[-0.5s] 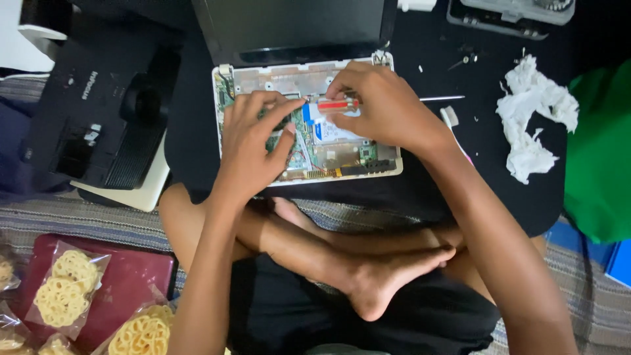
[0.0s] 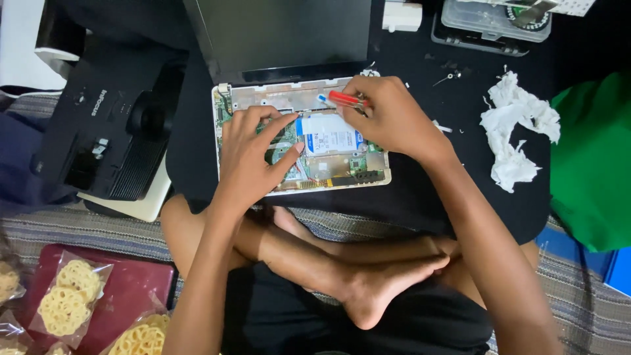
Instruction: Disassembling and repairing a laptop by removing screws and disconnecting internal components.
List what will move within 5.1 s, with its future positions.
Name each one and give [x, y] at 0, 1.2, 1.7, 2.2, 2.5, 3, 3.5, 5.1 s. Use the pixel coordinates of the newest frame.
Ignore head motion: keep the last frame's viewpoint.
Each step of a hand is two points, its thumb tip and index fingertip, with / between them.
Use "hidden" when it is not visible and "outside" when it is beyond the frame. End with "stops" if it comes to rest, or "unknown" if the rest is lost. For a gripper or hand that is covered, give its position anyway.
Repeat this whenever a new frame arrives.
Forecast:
red-handled screwdriver: [357, 103] [408, 83] [425, 75] [425, 84] [406, 61] outside outside [310, 27]
white ribbon cable with blue tip: [333, 104] [378, 104] [338, 124] [331, 126] [324, 115] stops
left hand: [301, 143]/[299, 119] [304, 130]/[305, 120] [331, 141]/[312, 140] [305, 152]/[300, 147] [302, 147]/[291, 116] [306, 140]/[298, 114] [311, 141]/[304, 115] unknown
right hand: [344, 111]/[338, 105] [395, 92]/[399, 94] [428, 81]/[437, 63] [448, 121]/[462, 110] [408, 68]/[419, 63] outside outside [298, 41]/[303, 15]

